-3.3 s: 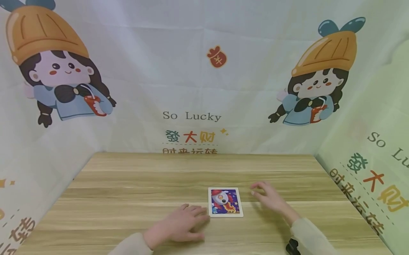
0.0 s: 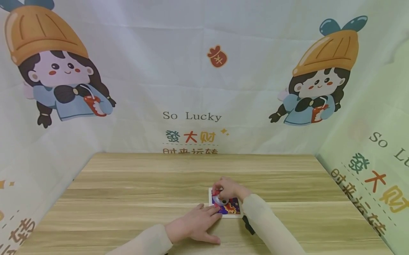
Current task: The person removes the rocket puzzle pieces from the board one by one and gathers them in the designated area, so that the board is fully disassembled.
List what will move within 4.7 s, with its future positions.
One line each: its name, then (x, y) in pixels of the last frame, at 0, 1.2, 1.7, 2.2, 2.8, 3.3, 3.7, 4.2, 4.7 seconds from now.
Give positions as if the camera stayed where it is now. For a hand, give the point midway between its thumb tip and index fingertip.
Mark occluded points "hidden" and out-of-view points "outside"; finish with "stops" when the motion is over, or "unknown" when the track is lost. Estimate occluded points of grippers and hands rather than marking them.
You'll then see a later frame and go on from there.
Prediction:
red and pink corner puzzle piece: (215, 193) (216, 193) (215, 192) (219, 191) (231, 190) (242, 190) (247, 192) stops
right hand: (211, 190) (211, 188) (209, 186) (212, 186) (224, 184) (235, 183) (240, 186) stops

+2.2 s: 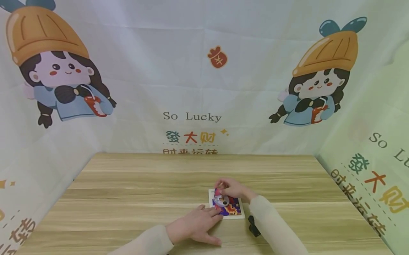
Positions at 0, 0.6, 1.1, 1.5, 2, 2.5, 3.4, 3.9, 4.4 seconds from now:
red and pink corner puzzle piece: (219, 191) (231, 191) (242, 190) (247, 192) (247, 191) (246, 191) hidden hidden hidden
right hand: (212, 186) (224, 184) (235, 184) (240, 186) (239, 185) (238, 185) (225, 186) (217, 190) (218, 191)

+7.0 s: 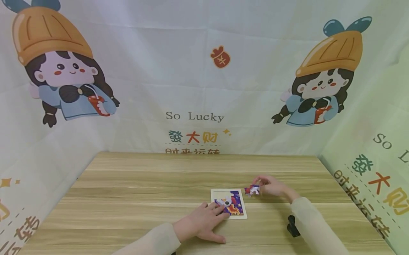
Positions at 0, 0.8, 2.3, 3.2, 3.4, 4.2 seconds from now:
red, white and blue puzzle piece: (254, 189) (265, 191) hidden (266, 191) stops
right hand: (249, 183) (259, 185) (242, 185) (226, 192) stops

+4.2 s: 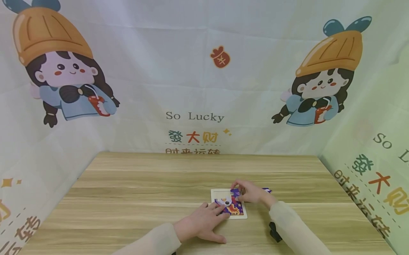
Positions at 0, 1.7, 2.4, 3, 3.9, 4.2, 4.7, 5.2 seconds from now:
purple corner puzzle piece: (235, 192) (273, 186) (284, 189) stops
right hand: (227, 189) (264, 182) (273, 185) (273, 186) (272, 185) (269, 184) (257, 178) (234, 182)

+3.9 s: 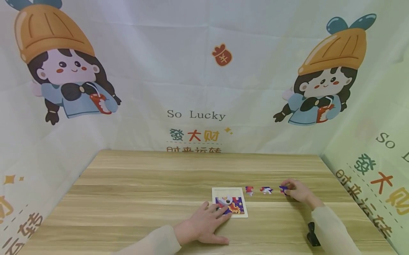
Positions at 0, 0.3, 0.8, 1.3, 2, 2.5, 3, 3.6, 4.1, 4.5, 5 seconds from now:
purple and white edge puzzle piece: (220, 200) (220, 200) (220, 200) (220, 200) (220, 200) (220, 200) (220, 200) (220, 200) (221, 200) (225, 197) (242, 194)
right hand: (273, 184) (270, 183) (259, 177) (235, 181) (220, 192) (219, 193) (219, 192) (219, 193) (218, 193) (221, 190) (238, 188)

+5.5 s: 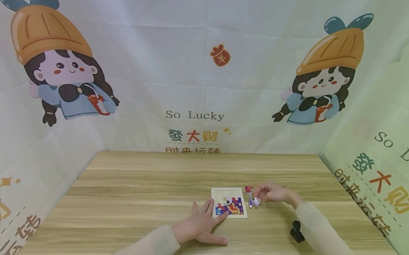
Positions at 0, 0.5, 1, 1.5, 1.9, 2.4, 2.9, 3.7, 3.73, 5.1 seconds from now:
rocket window puzzle piece: (228, 202) (228, 202) (228, 202) (228, 202) (228, 202) (228, 201) (230, 199) (243, 194) (245, 194) (273, 204)
right hand: (250, 194) (251, 198) (246, 193) (231, 192) (223, 192) (222, 191) (224, 190) (238, 187) (239, 186) (265, 194)

